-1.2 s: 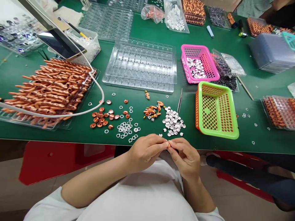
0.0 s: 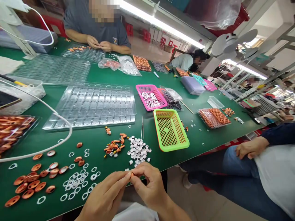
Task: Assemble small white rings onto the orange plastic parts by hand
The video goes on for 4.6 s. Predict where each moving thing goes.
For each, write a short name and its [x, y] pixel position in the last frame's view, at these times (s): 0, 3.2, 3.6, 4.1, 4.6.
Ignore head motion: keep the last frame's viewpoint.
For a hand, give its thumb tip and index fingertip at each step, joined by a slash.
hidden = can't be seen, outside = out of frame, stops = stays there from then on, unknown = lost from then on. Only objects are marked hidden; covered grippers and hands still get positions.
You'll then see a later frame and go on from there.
small orange plastic assembly: [132, 175] hidden hidden [127, 170] [126, 167]
left hand: [122, 184]/[131, 177] [137, 173]/[138, 165] [132, 178]/[136, 167] [130, 176]/[129, 171] [129, 169]/[127, 170]

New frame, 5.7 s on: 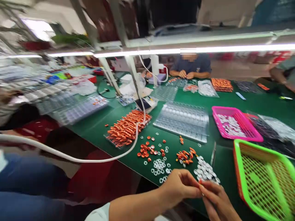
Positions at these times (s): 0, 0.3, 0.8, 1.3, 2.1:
small orange plastic assembly: [201, 183] [202, 189] [202, 193] [203, 190] [203, 194]
left hand: [206, 197]/[196, 187] [203, 196]/[201, 192] [202, 199]/[200, 190] [198, 195]/[204, 195] [199, 198]/[204, 195]

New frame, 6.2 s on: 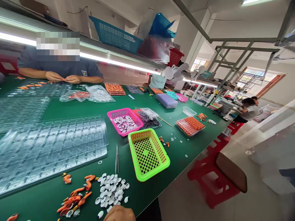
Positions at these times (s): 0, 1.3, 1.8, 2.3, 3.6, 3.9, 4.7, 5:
curved orange plastic part: hidden hidden hidden hidden hidden hidden [80, 180] [73, 172]

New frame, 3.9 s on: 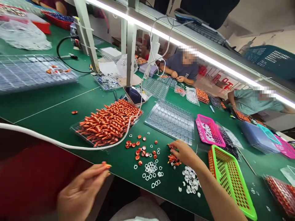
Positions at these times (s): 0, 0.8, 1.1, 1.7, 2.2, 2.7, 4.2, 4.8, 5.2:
small orange plastic assembly: [106, 166] [133, 152] [133, 152] [134, 152] [134, 152] stops
curved orange plastic part: hidden [182, 151] [179, 142] [175, 141] stops
left hand: [102, 171]/[100, 168] [131, 157]/[130, 153] [132, 157]/[131, 154] [132, 157]/[131, 153] [132, 156]/[131, 153] [133, 157]/[131, 153] [133, 157]/[132, 153] [133, 157]/[132, 154] [135, 157]/[134, 156]
right hand: [172, 148]/[169, 146] [185, 150]/[184, 151] [180, 143]/[179, 144] [181, 158]/[178, 154] [184, 147]/[181, 144] [178, 155]/[175, 156] [182, 155]/[176, 149] [176, 154]/[173, 151] [172, 166]/[171, 167]

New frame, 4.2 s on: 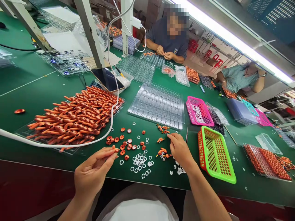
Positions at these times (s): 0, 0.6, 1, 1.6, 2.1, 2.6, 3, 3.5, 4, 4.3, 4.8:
small orange plastic assembly: [116, 149] [116, 150] [118, 150] [117, 151] [117, 150] [135, 162] [146, 158] [121, 150] [119, 149] stops
left hand: [115, 154]/[113, 151] [115, 155]/[113, 153] [117, 155]/[116, 154] [116, 156]/[115, 156] [116, 155]/[114, 152] [132, 168]/[135, 166] [144, 164]/[147, 165] [119, 157]/[119, 153] [118, 156]/[117, 151] stops
right hand: [173, 141]/[167, 137] [167, 142]/[162, 140] [163, 154]/[161, 155] [165, 156]/[164, 149] [168, 141]/[166, 140] [171, 144]/[169, 141] [171, 144]/[168, 142] [170, 143]/[168, 139] [178, 138]/[173, 134] [170, 137]/[165, 134] [173, 134]/[164, 130]

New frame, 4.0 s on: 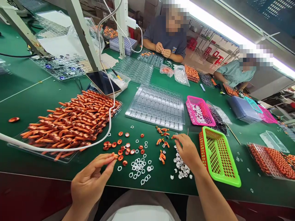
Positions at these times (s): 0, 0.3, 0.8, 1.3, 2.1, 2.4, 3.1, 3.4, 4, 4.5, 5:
small orange plastic assembly: [115, 156] [115, 157] [115, 156] [115, 156] [116, 156] [111, 160] [101, 183] [93, 183] [92, 176] [89, 169] [94, 165]
left hand: [114, 162]/[113, 158] [114, 162]/[112, 158] [114, 162]/[111, 159] [114, 162]/[113, 160] [114, 162]/[112, 159] [109, 166]/[107, 164] [101, 189]/[98, 189] [94, 190]/[89, 190] [94, 182]/[89, 183] [90, 176]/[86, 176] [94, 172]/[92, 172]
right hand: [177, 140]/[172, 137] [170, 139]/[165, 137] [172, 137]/[163, 133] [166, 156]/[164, 149] [168, 170]/[160, 168] [167, 170]/[160, 163] [141, 152]/[138, 150] [134, 151]/[134, 152] [129, 151]/[128, 152] [137, 143]/[128, 142] [142, 148]/[129, 143]

